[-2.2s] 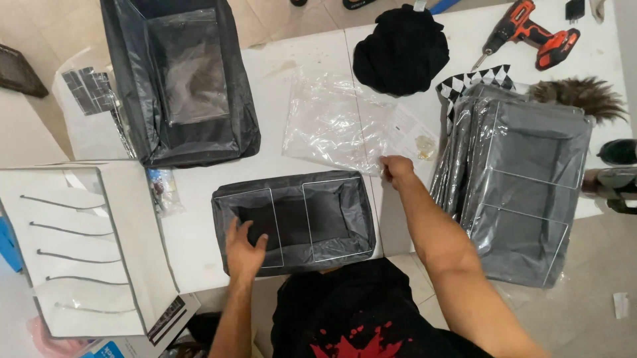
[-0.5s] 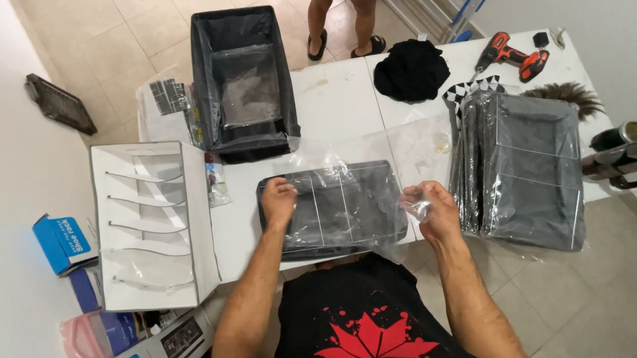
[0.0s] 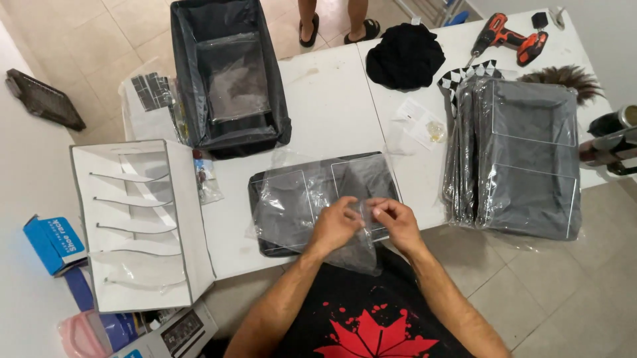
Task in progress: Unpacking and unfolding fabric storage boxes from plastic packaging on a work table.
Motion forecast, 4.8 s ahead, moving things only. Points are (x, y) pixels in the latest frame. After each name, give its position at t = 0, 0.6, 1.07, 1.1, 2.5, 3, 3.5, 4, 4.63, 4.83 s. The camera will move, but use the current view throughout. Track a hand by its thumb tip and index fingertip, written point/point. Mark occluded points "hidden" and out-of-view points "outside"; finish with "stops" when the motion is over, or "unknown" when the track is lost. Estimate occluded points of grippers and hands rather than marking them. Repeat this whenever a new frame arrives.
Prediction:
folded dark gray fabric box with wire supports: (324, 203) (327, 201) (327, 203) (327, 202) (538, 161) (586, 228) (435, 271) (398, 249) (398, 234) (398, 231)
clear plastic bag: (318, 209) (296, 202) (295, 215) (296, 215) (424, 88) (350, 89) (346, 110) (341, 110) stops
left hand: (366, 227)/(359, 203) (283, 230)/(277, 210) (294, 281)/(297, 282) (288, 283)/(291, 282) (378, 89)/(379, 63) (366, 137)/(373, 121) (363, 157)/(364, 156) (344, 177)/(349, 169) (324, 182)/(329, 174) (324, 180)/(327, 174)
right hand: (372, 210)/(372, 214) (340, 166)/(342, 151) (337, 171)/(342, 161) (337, 172)/(343, 160) (601, 214)/(602, 225) outside (492, 252)/(489, 258) (439, 233)/(442, 239) (440, 223)/(444, 229) (440, 221)/(444, 228)

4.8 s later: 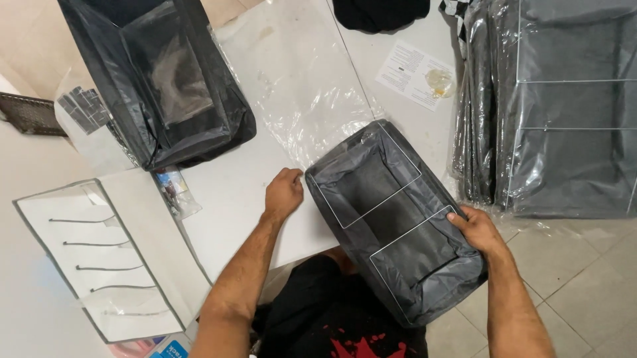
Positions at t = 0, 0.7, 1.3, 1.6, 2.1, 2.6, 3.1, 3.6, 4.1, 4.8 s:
folded dark gray fabric box with wire supports: (396, 223) (396, 217) (394, 216) (395, 215) (395, 216) (389, 210) (381, 204) (369, 196) (358, 192) (359, 189)
clear plastic bag: (299, 85) (306, 79) (309, 76) (309, 76) (312, 74) (302, 75) (302, 74) (297, 68) (293, 60) (297, 63)
left hand: (298, 182)/(300, 173) (302, 162)/(303, 163) (300, 157)/(297, 152) (305, 160)/(299, 151) (299, 152)/(304, 158) (299, 155)/(299, 152) (300, 156)/(301, 158) (294, 149)/(294, 150) stops
right hand: (443, 215)/(448, 223) (441, 213)/(445, 221) (441, 212)/(443, 218) (444, 210)/(445, 215) (444, 210)/(444, 214) (439, 209)/(438, 213) (429, 210)/(430, 215) (414, 205)/(421, 209) (362, 110)/(372, 101) (379, 99)/(377, 95)

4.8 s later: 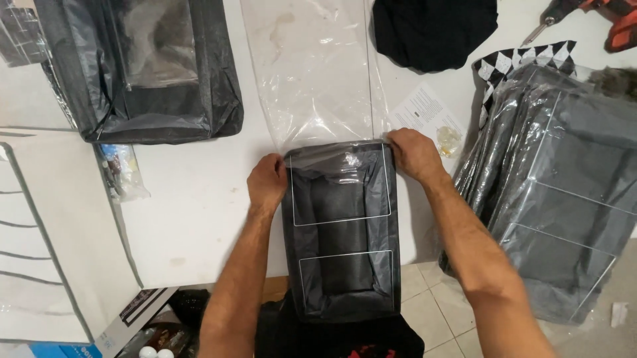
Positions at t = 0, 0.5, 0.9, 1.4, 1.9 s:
clear plastic bag: (317, 75) (321, 75) (324, 84) (328, 126) (327, 143)
left hand: (282, 165)/(282, 163) (282, 169)/(279, 158) (288, 169)/(280, 172) (288, 214)/(283, 226) (299, 246)/(287, 240)
right hand: (390, 144)/(389, 138) (395, 157)/(393, 155) (395, 171)/(393, 166) (398, 214)/(394, 213) (401, 231)/(396, 230)

